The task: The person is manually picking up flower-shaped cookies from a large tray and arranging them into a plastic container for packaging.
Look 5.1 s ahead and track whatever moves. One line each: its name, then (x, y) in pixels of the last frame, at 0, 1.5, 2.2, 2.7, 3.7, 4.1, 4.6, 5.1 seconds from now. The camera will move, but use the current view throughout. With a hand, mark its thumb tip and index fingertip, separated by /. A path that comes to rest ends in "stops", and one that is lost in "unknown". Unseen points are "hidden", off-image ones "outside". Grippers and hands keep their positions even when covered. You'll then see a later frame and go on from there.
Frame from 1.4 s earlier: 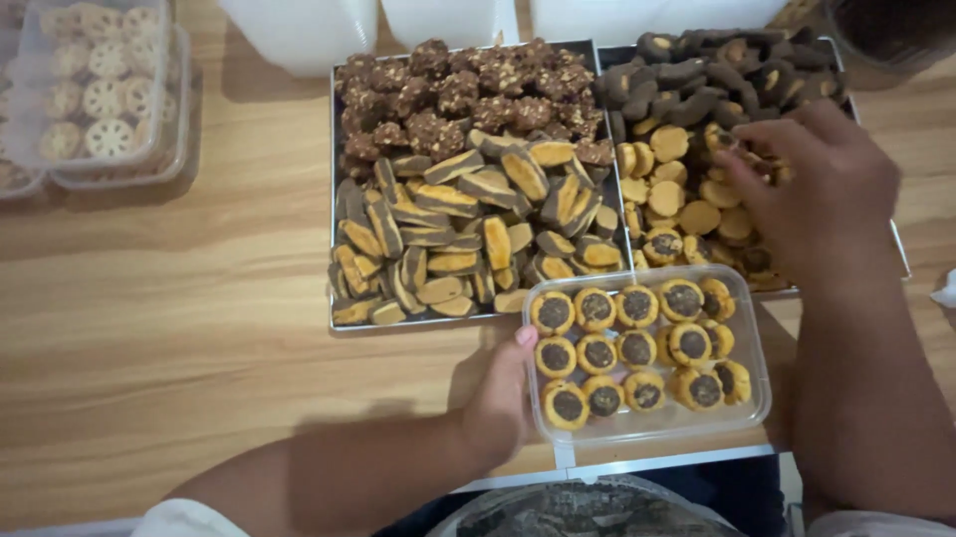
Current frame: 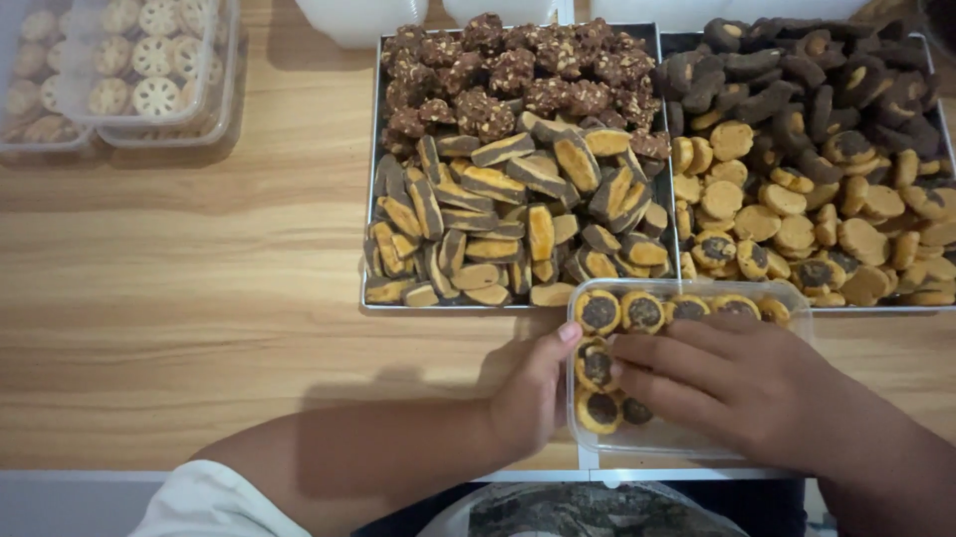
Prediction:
clear plastic container: (690, 368) (665, 360) (668, 367) (672, 371) stops
left hand: (578, 327)/(630, 322) (554, 327)/(587, 324) (552, 327)/(609, 320) (555, 328)/(615, 319) (563, 327)/(624, 315) (558, 324)/(617, 319) (551, 326)/(606, 322) (561, 329)/(622, 319)
right hand: (650, 397)/(622, 372) (813, 134)/(843, 149) (832, 132)/(862, 160) (876, 147)/(850, 102) (855, 146)/(842, 109) (806, 148)/(811, 131) (710, 221)/(732, 191) (739, 230)/(682, 212)

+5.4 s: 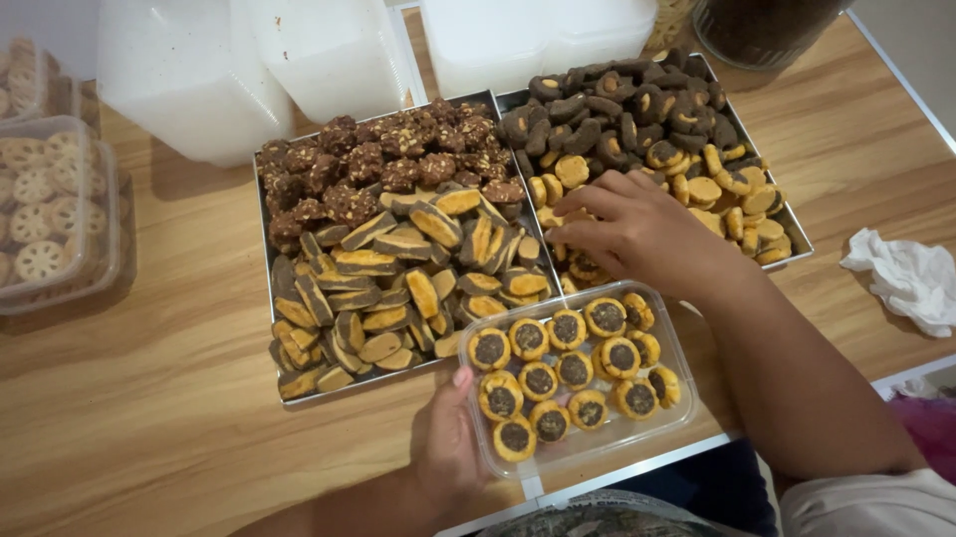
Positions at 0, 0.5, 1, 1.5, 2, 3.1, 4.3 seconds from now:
round chocolate-centered cookie: hidden hidden hidden (583, 191) (581, 193) (537, 381) (540, 374)
right hand: (585, 248)/(549, 238) (574, 251)/(564, 239) (588, 225)/(587, 211) (591, 198)/(590, 185) (581, 211)/(580, 186) (551, 407)/(540, 384) (630, 218)/(636, 201)

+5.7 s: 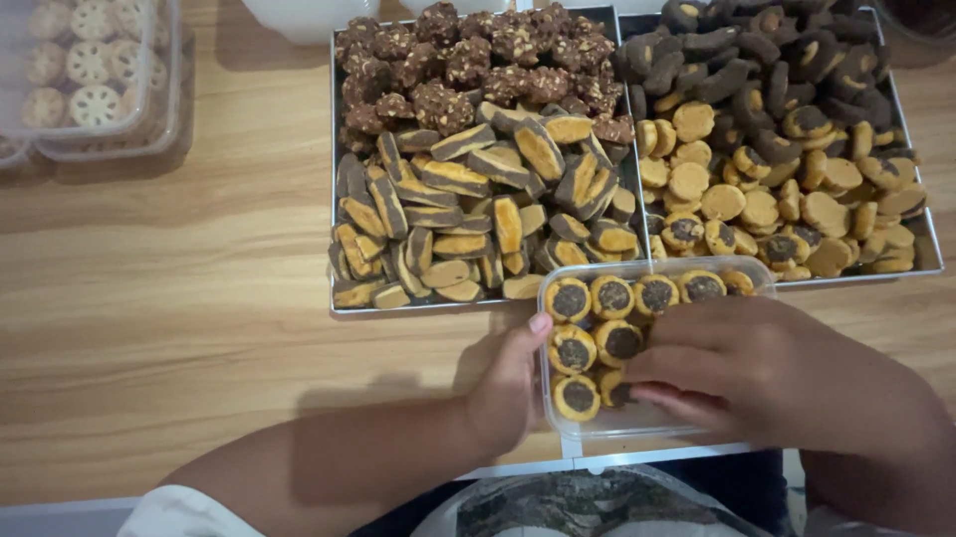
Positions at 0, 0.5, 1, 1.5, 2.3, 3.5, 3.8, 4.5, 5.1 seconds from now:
round chocolate-centered cookie: hidden hidden hidden hidden (760, 161) (670, 343) stops
left hand: (546, 319)/(602, 319) (546, 319)/(597, 321) (538, 319)/(589, 315) (533, 317)/(590, 306) (535, 319)/(586, 303) (539, 319)/(588, 311) (541, 317)/(598, 312) (538, 314)/(595, 305) (540, 315)/(598, 304)
right hand: (637, 400)/(623, 378) (651, 418)/(617, 399) (798, 124)/(844, 172) (864, 122)/(831, 89) (757, 160)/(766, 138) (710, 372)/(668, 363) (698, 355)/(666, 339) (694, 184)/(685, 156) (690, 203)/(680, 167)

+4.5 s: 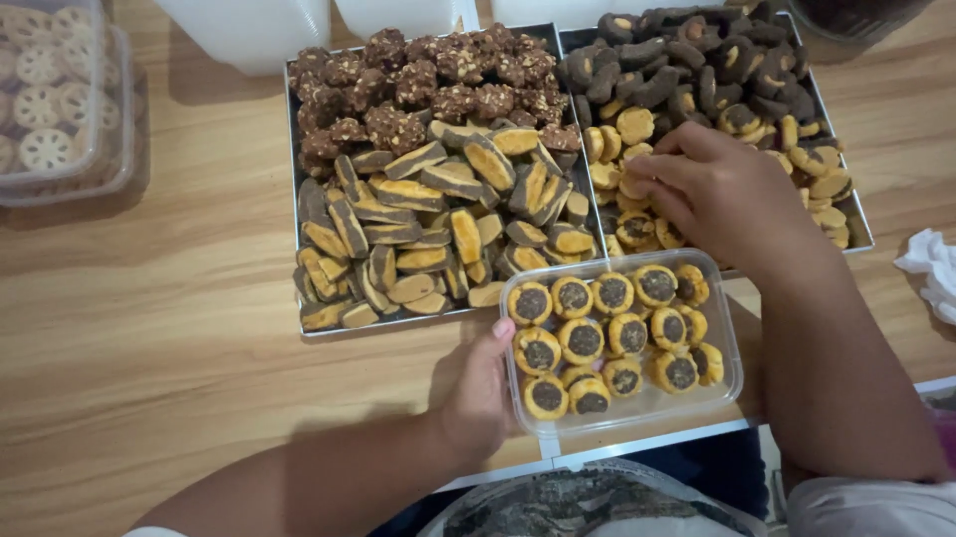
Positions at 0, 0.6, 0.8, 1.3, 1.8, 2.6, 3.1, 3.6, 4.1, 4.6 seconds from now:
round chocolate-centered cookie: hidden hidden hidden hidden (654, 163) (669, 380) (634, 387) (636, 380) (632, 409) (632, 409)
right hand: (642, 185)/(631, 160) (640, 203)/(627, 170) (641, 193)/(631, 166) (675, 163)/(642, 150) (685, 162)/(659, 168) (759, 398)/(684, 400) (695, 427)/(631, 419) (698, 379)/(644, 372) (754, 78)/(762, 110) (768, 46)/(762, 39)

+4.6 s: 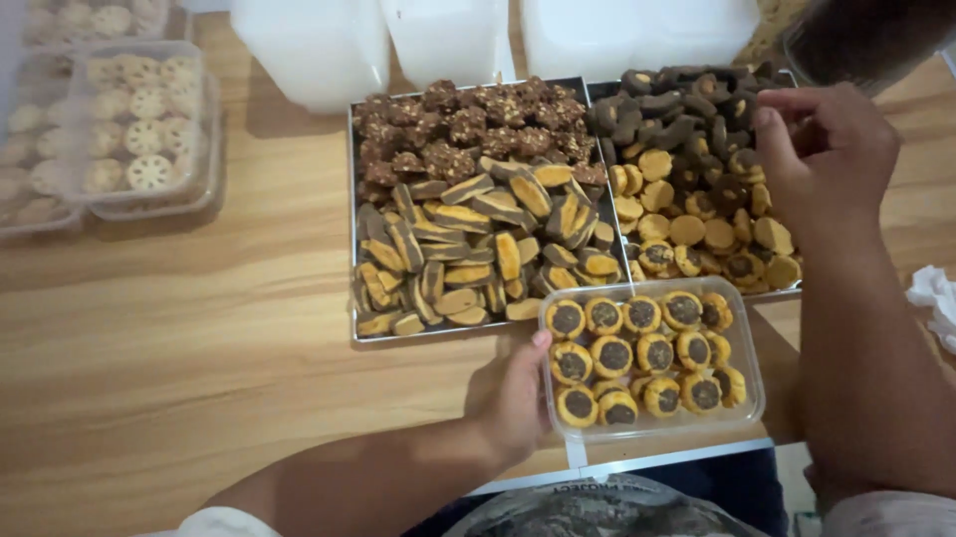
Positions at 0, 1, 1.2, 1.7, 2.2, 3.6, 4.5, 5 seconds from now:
clear plastic container: (651, 358) (653, 359) (652, 357) (657, 365) (668, 377) (666, 391) (662, 392) (687, 444)
clear plastic lid: hidden outside outside (740, 236) (681, 374) (666, 389) (662, 392) (687, 444)
round chocolate-centered cookie: (571, 364) (571, 364) (571, 364) (571, 364) (571, 364) (571, 364) (578, 383) (600, 420)
round chocolate-centered cookie: (611, 357) (611, 357) (611, 357) (611, 357) (611, 357) (611, 357) (625, 382) (649, 426)
round chocolate-centered cookie: (617, 409) (617, 409) (617, 409) (617, 409) (617, 409) (617, 409) (618, 434) (631, 476)
round chocolate-centered cookie: (654, 352) (654, 352) (654, 352) (654, 352) (654, 352) (654, 352) (674, 387) (696, 439)
round chocolate-centered cookie: (662, 397) (662, 397) (662, 397) (662, 397) (662, 397) (662, 397) (674, 430) (685, 483)
left hand: (542, 330)/(576, 336) (550, 330)/(602, 329) (551, 329)/(599, 328) (549, 331)/(599, 333) (554, 338)/(597, 350) (572, 348)/(561, 349) (567, 354)/(611, 354) (595, 390)/(621, 414)
right hand: (772, 99)/(766, 93) (690, 39)/(698, 28) (704, 42)/(717, 25) (820, 370)/(797, 336) (802, 477)/(771, 456) (744, 445)/(733, 416) (761, 440)/(721, 390) (801, 382)/(744, 396)

